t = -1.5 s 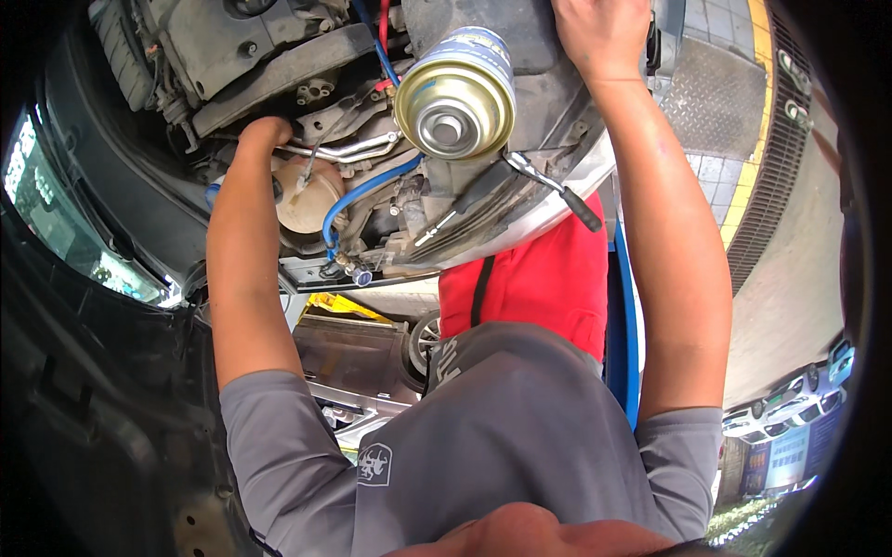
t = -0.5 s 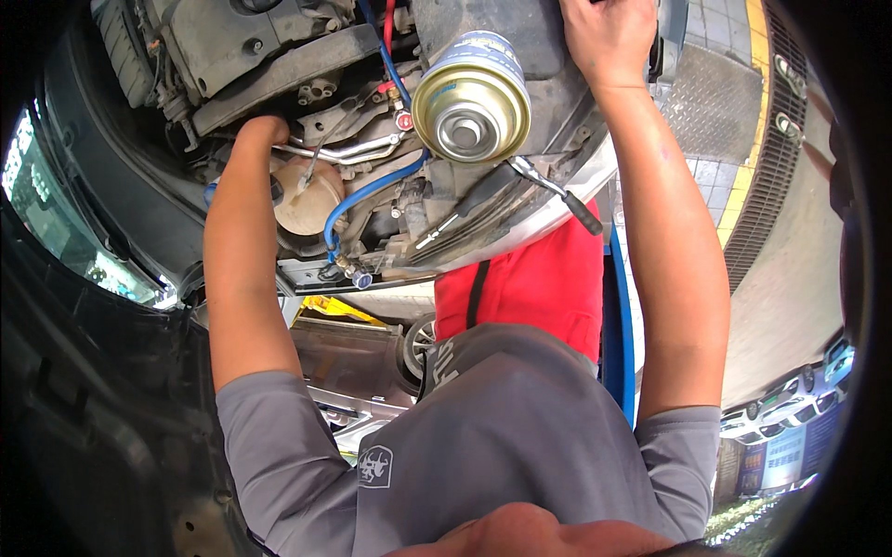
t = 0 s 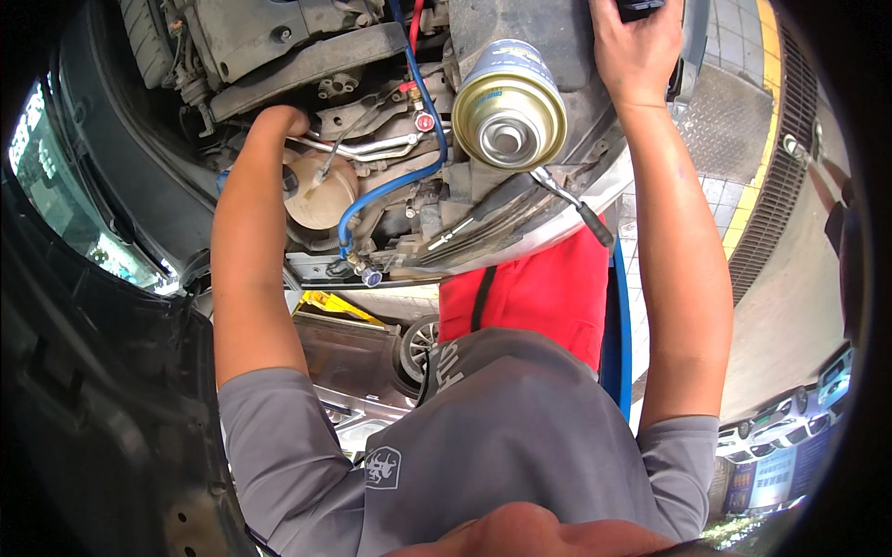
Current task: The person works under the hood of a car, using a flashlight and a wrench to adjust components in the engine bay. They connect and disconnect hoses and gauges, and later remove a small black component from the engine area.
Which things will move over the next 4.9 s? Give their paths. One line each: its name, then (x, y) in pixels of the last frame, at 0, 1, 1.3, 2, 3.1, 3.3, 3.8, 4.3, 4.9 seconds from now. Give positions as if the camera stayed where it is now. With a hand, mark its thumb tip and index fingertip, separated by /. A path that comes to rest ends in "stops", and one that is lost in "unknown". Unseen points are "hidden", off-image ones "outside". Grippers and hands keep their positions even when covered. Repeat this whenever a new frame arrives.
black and blue flashlight: (640, 7) (641, 6) (641, 4) outside outside outside outside outside outside
left hand: (298, 131)/(298, 129) (298, 130)/(294, 130) (295, 132)/(291, 135) (298, 133)/(297, 134) (296, 131)/(297, 134) (296, 130)/(298, 133) (297, 130)/(296, 132) (223, 206)/(211, 195) (234, 229)/(223, 215)

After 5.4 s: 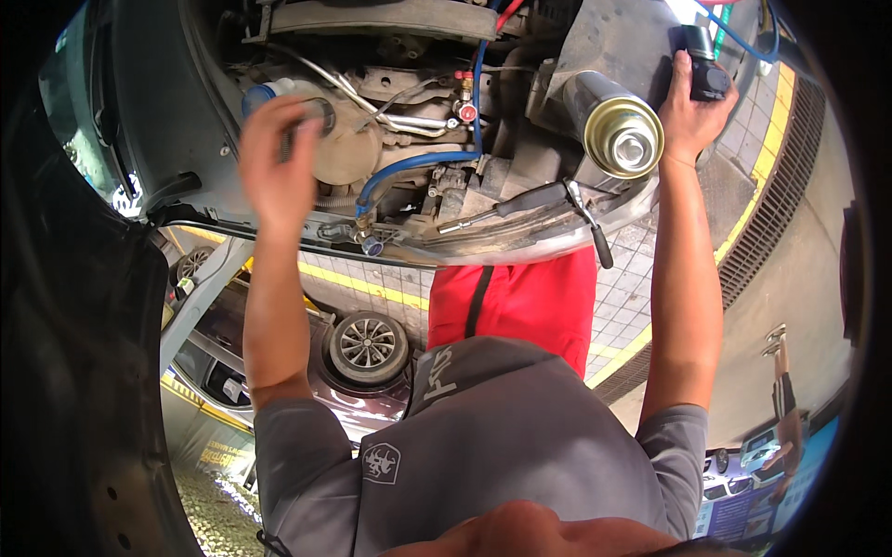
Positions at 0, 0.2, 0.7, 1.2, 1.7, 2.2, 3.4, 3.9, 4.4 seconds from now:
left hand: (314, 122)/(305, 107) (461, 127)/(474, 114) (447, 126)/(446, 117) (461, 119)/(456, 118) (449, 121)/(455, 114) (445, 126)/(451, 114) (465, 131)/(472, 112) (471, 130)/(475, 111) (463, 132)/(458, 116)

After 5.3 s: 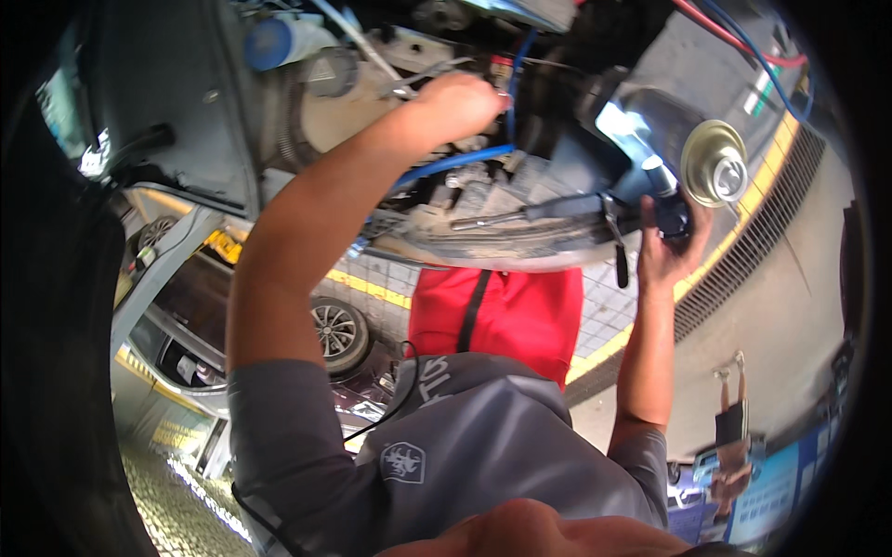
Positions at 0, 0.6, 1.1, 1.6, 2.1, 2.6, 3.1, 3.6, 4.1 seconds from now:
black and blue flashlight: (669, 206) (642, 196) (652, 195) stops
ratchet wrench with black-grip socket extension: (563, 207) (563, 207) (551, 212) (547, 225) (503, 248) (478, 242) (472, 240) (466, 209) (464, 133)
small metal nut: hidden hidden hidden (220, 115) (344, 160) (337, 164) (334, 164) hidden hidden
left hand: (487, 114)/(496, 107) (462, 127)/(464, 106) (211, 109)/(207, 84) (222, 123)/(216, 113) (337, 172)/(338, 153) (331, 178)/(328, 158) (330, 178)/(329, 158) (298, 173)/(294, 153) (281, 135)/(286, 104)
right hand: (649, 199)/(688, 187) (620, 207)/(662, 179) (581, 226)/(571, 192) (580, 244)/(560, 216) (501, 266)/(506, 227) (481, 263)/(490, 227) (483, 252)/(483, 226) (500, 237)/(517, 200) (526, 142)/(534, 131)

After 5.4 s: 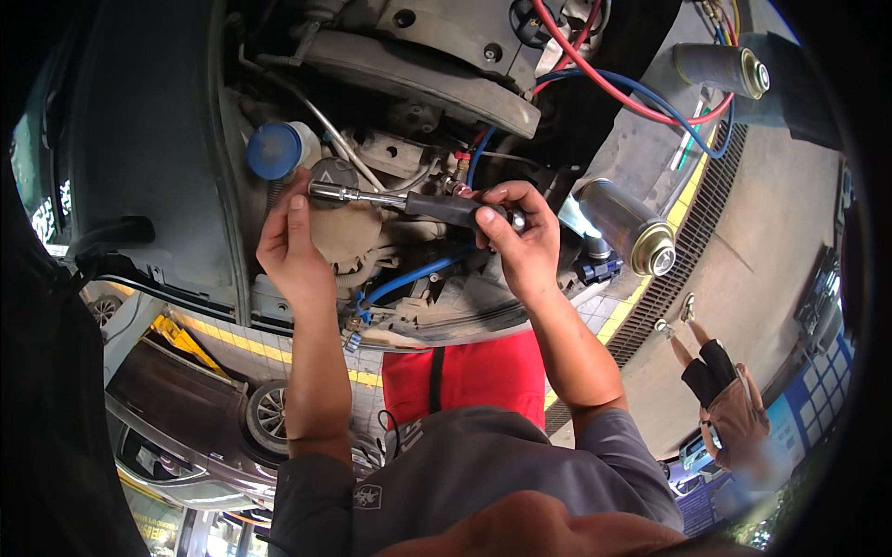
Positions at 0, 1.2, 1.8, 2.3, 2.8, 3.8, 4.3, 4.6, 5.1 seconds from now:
ratchet wrench with black-grip socket extension: (445, 210) (474, 169) (439, 162) (406, 149) (399, 159) (386, 155) (389, 152) (383, 157) (372, 151)
left hand: (292, 200)/(303, 179) (281, 189)/(292, 176) (307, 175)/(314, 164) (322, 184)/(308, 178) (336, 187)/(307, 177) (238, 221)/(198, 205) (181, 112)/(164, 95) (175, 121)/(161, 105) (174, 123)/(158, 105)
right hand: (480, 212)/(487, 198) (508, 162)/(505, 165) (473, 150)/(472, 155) (432, 127)/(433, 134) (424, 137)/(426, 144) (410, 141)/(421, 137) (403, 161)/(412, 133) (398, 155)/(407, 145) (387, 148)/(401, 133)

